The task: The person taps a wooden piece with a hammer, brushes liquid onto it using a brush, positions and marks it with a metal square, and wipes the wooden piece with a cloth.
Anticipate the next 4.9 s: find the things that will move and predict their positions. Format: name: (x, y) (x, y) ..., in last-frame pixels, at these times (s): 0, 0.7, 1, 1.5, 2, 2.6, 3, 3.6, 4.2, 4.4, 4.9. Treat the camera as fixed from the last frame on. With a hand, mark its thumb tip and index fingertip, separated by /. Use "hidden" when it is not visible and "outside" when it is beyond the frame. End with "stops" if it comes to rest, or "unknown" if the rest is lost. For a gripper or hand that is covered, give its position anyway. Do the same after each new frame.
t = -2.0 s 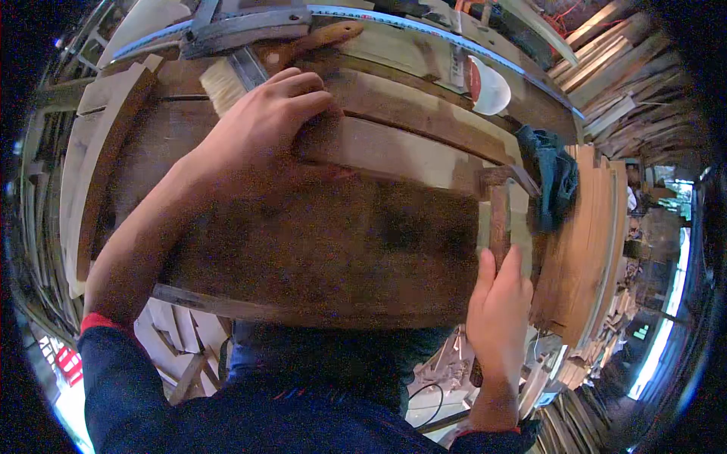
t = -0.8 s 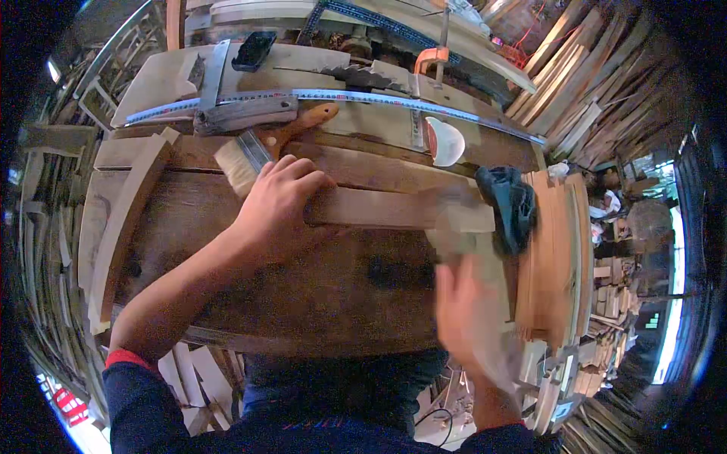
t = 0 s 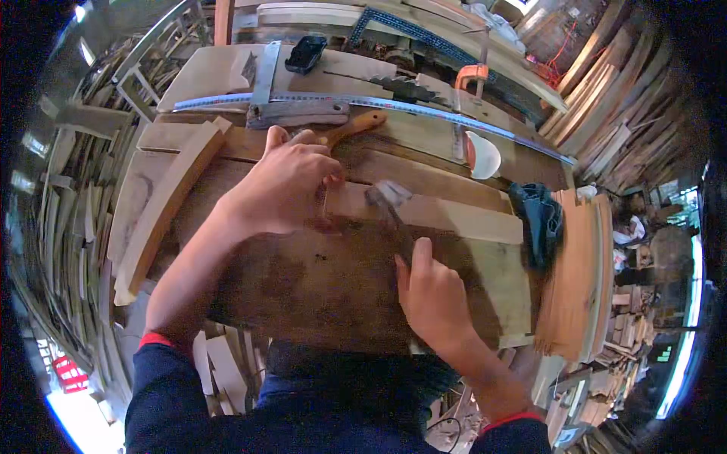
claw hammer with dark wooden handle: (402, 233) (392, 227) (418, 232) (420, 243) (476, 242) (511, 246) (537, 243) (547, 244) (559, 243) (520, 241) (535, 238)
pale wooden piece with slotted ends: (429, 213) (420, 211) (438, 220) (441, 209) (437, 208) (439, 210) (441, 210) (444, 209) (445, 196) (441, 197) (435, 196)
left hand: (332, 223)/(330, 185) (326, 210)/(328, 177) (348, 233)/(329, 216) (358, 228)/(344, 201) (341, 232)/(343, 206) (342, 225)/(346, 196) (344, 224)/(351, 192) (362, 224)/(355, 199) (369, 206)/(365, 175) (362, 218)/(362, 173) (351, 215)/(353, 175)
right hand: (395, 260)/(417, 253) (388, 258)/(409, 251) (410, 260)/(428, 254) (416, 272)/(434, 268) (462, 267)/(483, 250) (509, 260)/(520, 258) (530, 258)/(536, 260) (538, 255)/(545, 256) (547, 259)/(549, 263) (515, 257)/(524, 259) (526, 252)/(530, 255)

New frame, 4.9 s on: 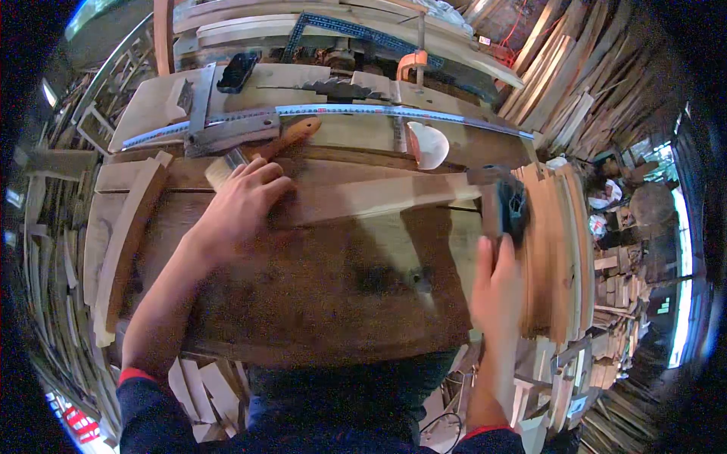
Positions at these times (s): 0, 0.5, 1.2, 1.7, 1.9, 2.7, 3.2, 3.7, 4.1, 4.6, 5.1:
claw hammer with dark wooden handle: (492, 222) (440, 229) (400, 231) (350, 218) (334, 224) (320, 206) (280, 248) (300, 222) (337, 227) (389, 226) (427, 236)
pale wooden piece with slotted ends: (375, 196) (377, 197) (374, 192) (368, 188) (369, 187) (374, 190) (351, 181) (356, 180) (364, 184) (373, 182) (371, 180)
left hand: (291, 229)/(286, 189) (286, 230)/(288, 189) (291, 218)/(285, 180) (282, 210)/(273, 172) (278, 210)/(274, 164) (331, 283)/(344, 259) (278, 306)/(295, 295) (294, 287)/(311, 301) (334, 282)/(343, 298) (381, 278)/(381, 299) (420, 280)/(414, 303)
right hand: (483, 239)/(490, 241) (437, 246)/(454, 243) (395, 253)/(417, 252) (340, 245)/(365, 251) (335, 244)/(360, 251) (310, 239)/(334, 235) (397, 208)/(403, 178) (402, 207)/(420, 179) (428, 213)/(450, 190) (451, 210)/(465, 181) (452, 212)/(465, 189)

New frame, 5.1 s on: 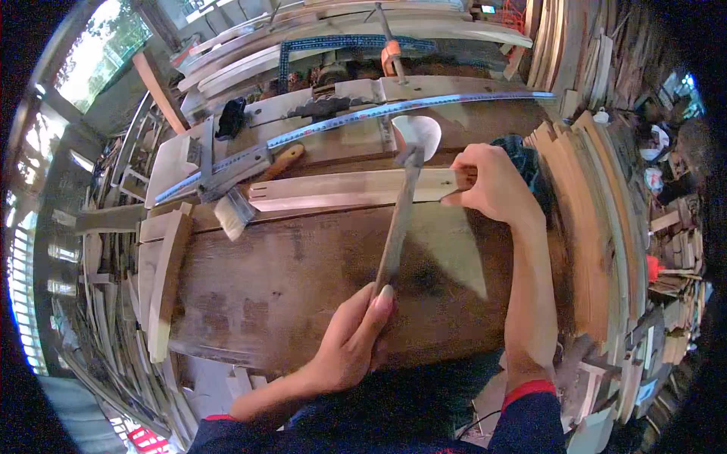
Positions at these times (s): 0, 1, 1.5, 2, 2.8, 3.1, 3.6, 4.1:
claw hammer with dark wooden handle: (395, 238) (440, 232) (441, 227) (407, 228) (356, 244) (327, 238) (302, 245) (283, 248)
left hand: (387, 287)/(393, 311) (428, 272)/(426, 298) (430, 275)/(426, 299) (395, 292)/(403, 311) (357, 299)/(368, 315) (330, 298)/(346, 315) (300, 290)/(322, 314) (274, 295)/(295, 311)
right hand: (453, 202)/(462, 173) (466, 195)/(477, 171) (467, 197)/(481, 170) (464, 200)/(476, 172) (462, 197)/(474, 171) (461, 199)/(473, 172) (462, 197)/(473, 168) (453, 197)/(463, 169)

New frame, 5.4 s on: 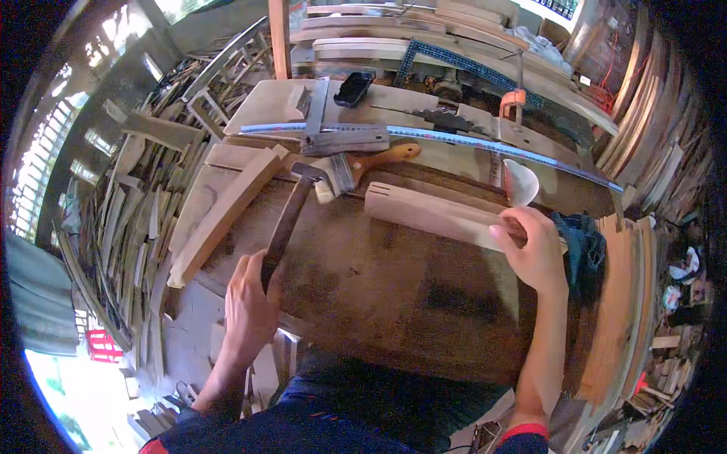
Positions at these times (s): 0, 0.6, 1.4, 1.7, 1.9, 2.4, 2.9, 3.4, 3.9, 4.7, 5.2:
claw hammer with dark wooden handle: (281, 236) (271, 214) (275, 197) stops
pale wooden piece with slotted ends: (452, 218) (439, 240) (446, 240) (459, 242) (462, 237) (454, 234) (450, 223) (456, 224) (452, 223) (471, 228) (475, 224)
paintbrush with orange wooden handle: (358, 166) (358, 166) (367, 169) (488, 188) (573, 213) (447, 186) (484, 195) (495, 198) (481, 177) (531, 210) (522, 179)
left hand: (277, 268)/(268, 252) (262, 243)/(249, 229) (383, 247)/(386, 197) (384, 253)/(385, 208) (383, 243)/(380, 207) (383, 230)/(375, 189) (423, 236)/(421, 196) (429, 237)/(422, 196) (430, 235)/(420, 195) (429, 235)/(424, 197) (420, 210)/(419, 192)
right hand: (494, 228)/(507, 217) (472, 232)/(488, 233) (379, 171)/(382, 160) (504, 201)/(512, 186) (584, 216)/(593, 202) (445, 183)/(456, 174) (476, 188)/(500, 194) (487, 180)/(503, 178) (478, 174)/(492, 174) (527, 182)/(539, 181) (527, 183)/(539, 177)

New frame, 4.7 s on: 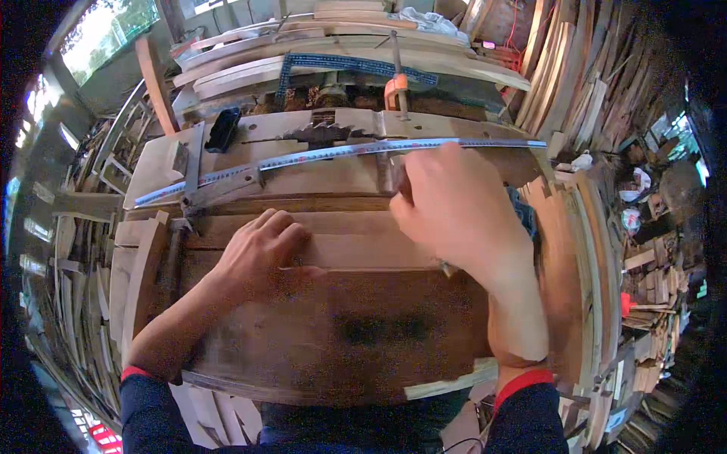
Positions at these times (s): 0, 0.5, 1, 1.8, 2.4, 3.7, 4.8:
pale wooden piece with slotted ends: (361, 251) (371, 244) (355, 230) (366, 234) (358, 230) (352, 222) (353, 223)
paintbrush with orange wooden handle: (420, 216) (397, 187) (372, 190) (328, 231) (321, 234) (389, 176) (370, 184)
left hand: (315, 273)/(301, 234) (300, 248)/(296, 228) (305, 251)/(298, 220) (296, 253)/(290, 216) (287, 251)/(295, 212) (289, 259)/(290, 215) (280, 248)/(283, 213)
right hand: (399, 190)/(418, 182) (393, 196)/(409, 183) (366, 202)/(388, 183) (312, 232)/(334, 215) (306, 233)/(329, 222) (380, 168)/(394, 154) (367, 188)/(385, 173)

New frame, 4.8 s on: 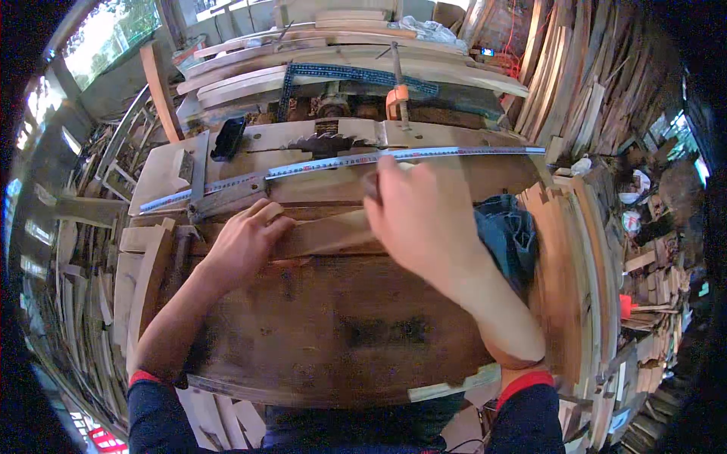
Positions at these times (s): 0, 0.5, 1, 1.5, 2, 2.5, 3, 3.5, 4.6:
paintbrush with orange wooden handle: (374, 193) (384, 189) (382, 194) (368, 194) (270, 234) (272, 223) (268, 218) (271, 224) (260, 210)
left hand: (286, 255)/(289, 221) (298, 262)/(292, 221) (304, 263)/(303, 231) (291, 241)/(293, 216) (276, 244)/(265, 228) (282, 234)/(281, 220) (286, 228)/(275, 226) (282, 232)/(284, 215) (269, 222)/(254, 218)
right hand: (371, 197)/(388, 182) (379, 197)/(400, 186) (378, 200)/(397, 187) (367, 196)/(383, 182) (286, 269)/(288, 219) (332, 244)/(334, 217) (328, 245)/(336, 216) (328, 245)/(337, 217) (332, 232)/(345, 221)

